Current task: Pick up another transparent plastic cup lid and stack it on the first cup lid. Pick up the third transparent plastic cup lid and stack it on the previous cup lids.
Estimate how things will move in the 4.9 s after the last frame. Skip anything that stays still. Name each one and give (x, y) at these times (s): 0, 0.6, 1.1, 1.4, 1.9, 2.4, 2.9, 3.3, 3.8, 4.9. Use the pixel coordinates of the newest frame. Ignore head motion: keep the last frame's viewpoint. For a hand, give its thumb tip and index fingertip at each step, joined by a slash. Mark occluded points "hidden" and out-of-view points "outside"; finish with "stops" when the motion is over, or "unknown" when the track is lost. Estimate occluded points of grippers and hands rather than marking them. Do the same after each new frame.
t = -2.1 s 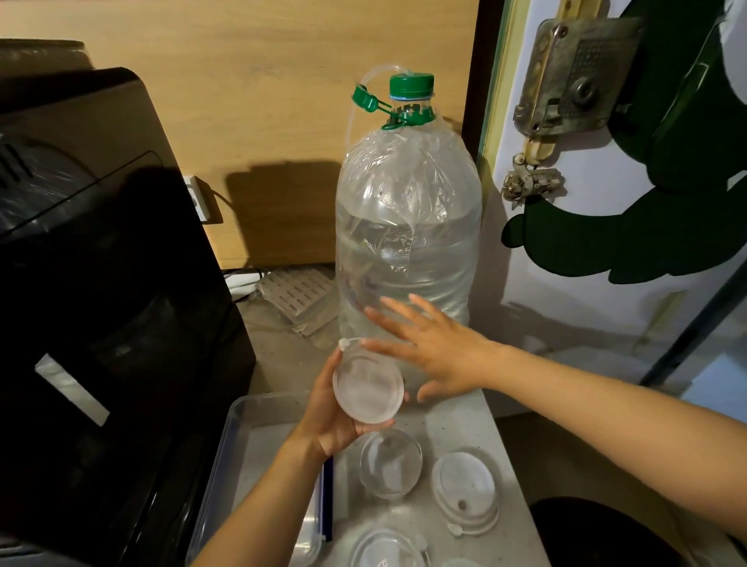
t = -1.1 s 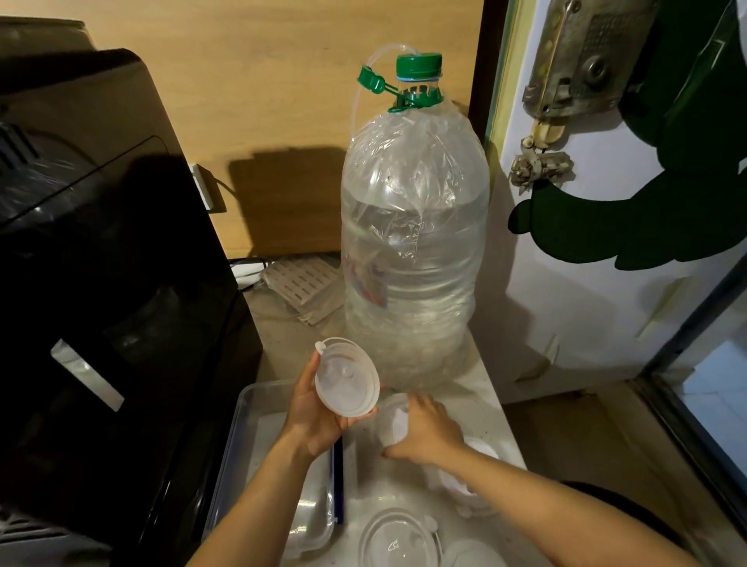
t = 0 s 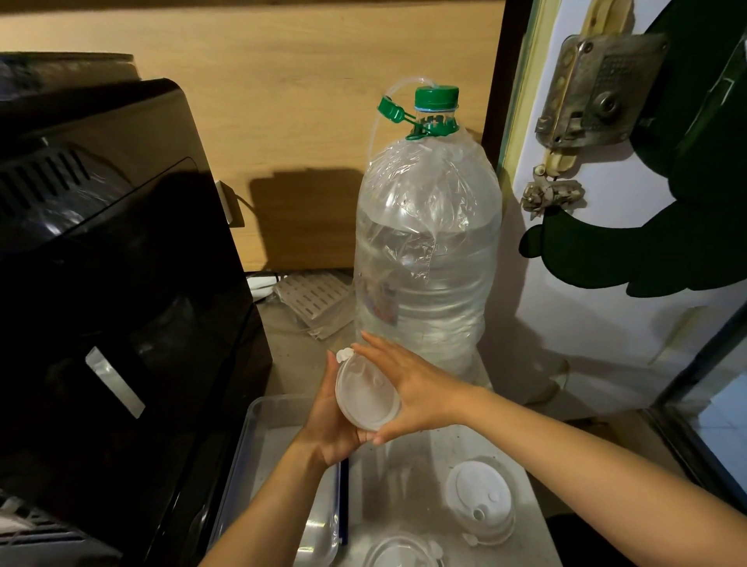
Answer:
stack of translucent cup lids: (364, 390) (366, 395) (369, 397) (376, 401) (381, 408) (376, 397) (375, 380) (367, 369) (366, 365) (359, 423)
clear plastic cup lid: (369, 392) (369, 397) (373, 397) (381, 403) (386, 411) (380, 399) hidden hidden hidden hidden
frosted white cup lid: (479, 499) (479, 499) (479, 499) (479, 499) (486, 515) (458, 385) (383, 337) (367, 360) (361, 362) (362, 450)
left hand: (335, 346)/(391, 354) (350, 363)/(400, 366) (357, 380)/(392, 374) (364, 385)/(395, 381) (373, 391)/(400, 387) (367, 373)/(393, 378) (357, 342)/(402, 345) (350, 351)/(391, 348) (354, 352)/(396, 349) (351, 403)/(373, 396)
right hand: (367, 438)/(348, 337) (375, 439)/(344, 344) (390, 429)/(384, 334) (439, 455)/(476, 415) (441, 497)/(469, 439) (427, 370)/(458, 347) (362, 371)/(403, 315) (345, 403)/(382, 336) (350, 377)/(386, 334) (376, 442)/(386, 417)

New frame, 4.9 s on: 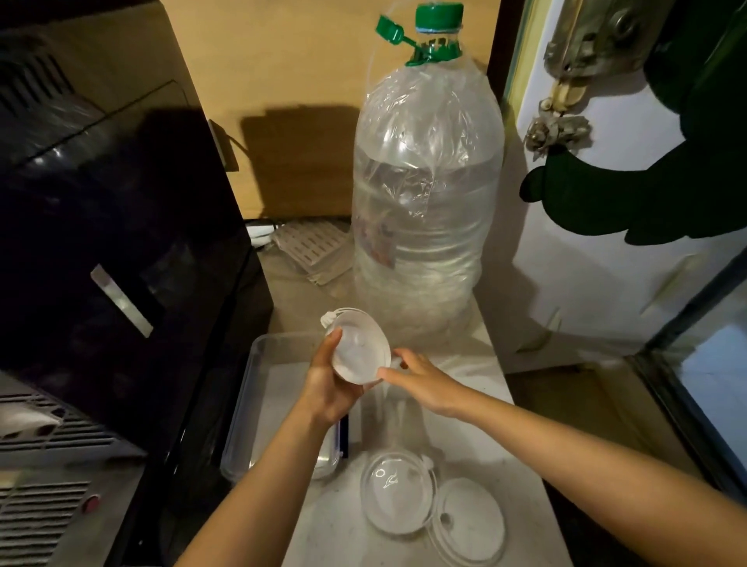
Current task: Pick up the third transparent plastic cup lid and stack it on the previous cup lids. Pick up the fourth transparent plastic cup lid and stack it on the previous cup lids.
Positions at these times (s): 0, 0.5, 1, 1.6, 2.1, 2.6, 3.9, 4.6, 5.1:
stack of translucent cup lids: (358, 346) (340, 373) (331, 384) (335, 361) (352, 359) (357, 363) (361, 368) (383, 427) (392, 440)
frosted white cup lid: (360, 347) (340, 382) (327, 396) (331, 373) hidden hidden hidden hidden hidden
clear plastic cup lid: (398, 492) (398, 492) (393, 484) (381, 333) (366, 355) (366, 356) (369, 364) (388, 421) (395, 433)
left hand: (350, 324)/(372, 324) (320, 354)/(348, 345) (314, 367)/(346, 352) (313, 330)/(353, 336) (338, 321)/(382, 325) (356, 354)/(380, 335) (370, 367)/(385, 345) (383, 451)/(399, 413) (394, 456)/(401, 413)
right hand: (375, 364)/(384, 346) (382, 491)/(378, 408) (394, 519)/(384, 444) (404, 368)/(349, 294) (393, 352)/(327, 350) (394, 338)/(328, 360) (388, 402)/(349, 300) (453, 529)/(426, 432) outside/(439, 469)

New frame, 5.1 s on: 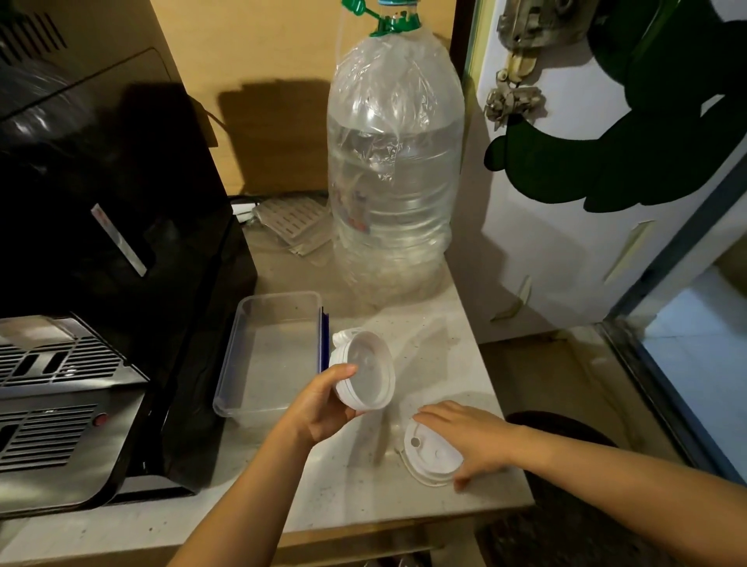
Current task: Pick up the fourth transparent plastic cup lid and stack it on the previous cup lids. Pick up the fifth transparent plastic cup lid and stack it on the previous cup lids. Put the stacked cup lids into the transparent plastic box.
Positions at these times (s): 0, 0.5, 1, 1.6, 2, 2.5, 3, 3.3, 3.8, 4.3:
stack of translucent cup lids: (363, 371) (357, 359) (341, 319) (332, 275) (328, 270) (325, 258) (325, 263) (322, 269) (310, 282) (280, 296)
clear plastic cup lid: (368, 371) (361, 359) (345, 318) hidden hidden hidden hidden hidden hidden hidden
frosted white cup lid: (433, 448) (431, 427) (411, 301) (355, 207) (339, 217) (324, 230) (316, 241) (311, 247) (296, 261) (268, 279)
left hand: (362, 375)/(373, 354) (356, 367)/(367, 347) (341, 322)/(355, 307) (337, 255)/(358, 242) (321, 246)/(343, 238) (314, 257)/(341, 234) (321, 272)/(347, 242) (321, 285)/(345, 250) (319, 302)/(332, 270) (306, 318)/(245, 277)
right hand: (446, 483)/(410, 407) (437, 454)/(416, 393) (405, 325)/(404, 285) (384, 193)/(335, 229) (355, 225)/(345, 223) (331, 251)/(335, 227) (321, 270)/(334, 216) (316, 277)/(314, 213) (307, 294)/(299, 236) (261, 298)/(260, 286)

